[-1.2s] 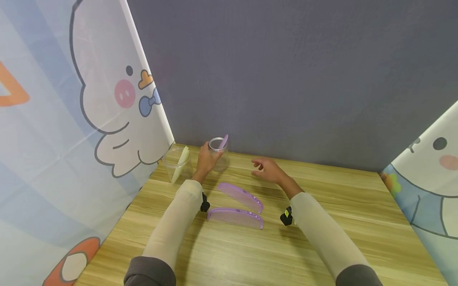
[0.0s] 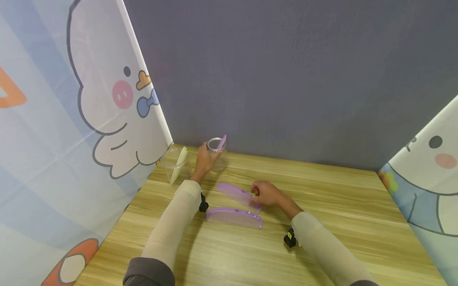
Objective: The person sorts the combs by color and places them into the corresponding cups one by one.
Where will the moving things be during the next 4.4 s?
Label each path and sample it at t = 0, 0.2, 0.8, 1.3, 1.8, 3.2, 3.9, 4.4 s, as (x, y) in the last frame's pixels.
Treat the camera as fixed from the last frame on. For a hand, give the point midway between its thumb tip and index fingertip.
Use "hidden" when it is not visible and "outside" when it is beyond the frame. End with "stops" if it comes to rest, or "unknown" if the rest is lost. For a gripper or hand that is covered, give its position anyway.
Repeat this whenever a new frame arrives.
purple comb: (240, 194) (240, 194) (240, 193) (241, 190) (244, 187) (250, 152) (242, 144) (232, 140)
right hand: (251, 201) (250, 205) (253, 205) (258, 200) (258, 194) (265, 161) (256, 146) (247, 135)

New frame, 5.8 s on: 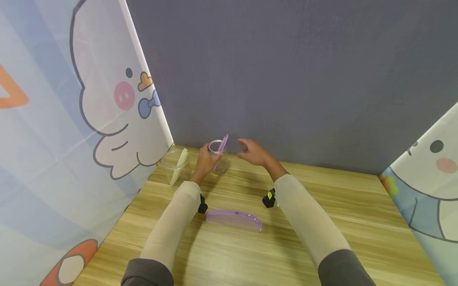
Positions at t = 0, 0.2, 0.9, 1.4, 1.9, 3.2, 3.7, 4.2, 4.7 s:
purple comb: (235, 218) (235, 218) (235, 218) (235, 218) (235, 218) (233, 217) (235, 208) (239, 199) (245, 181)
right hand: (237, 147) (240, 156) (245, 182) (248, 197) (252, 212) (254, 219) (252, 208) (255, 199) (261, 182)

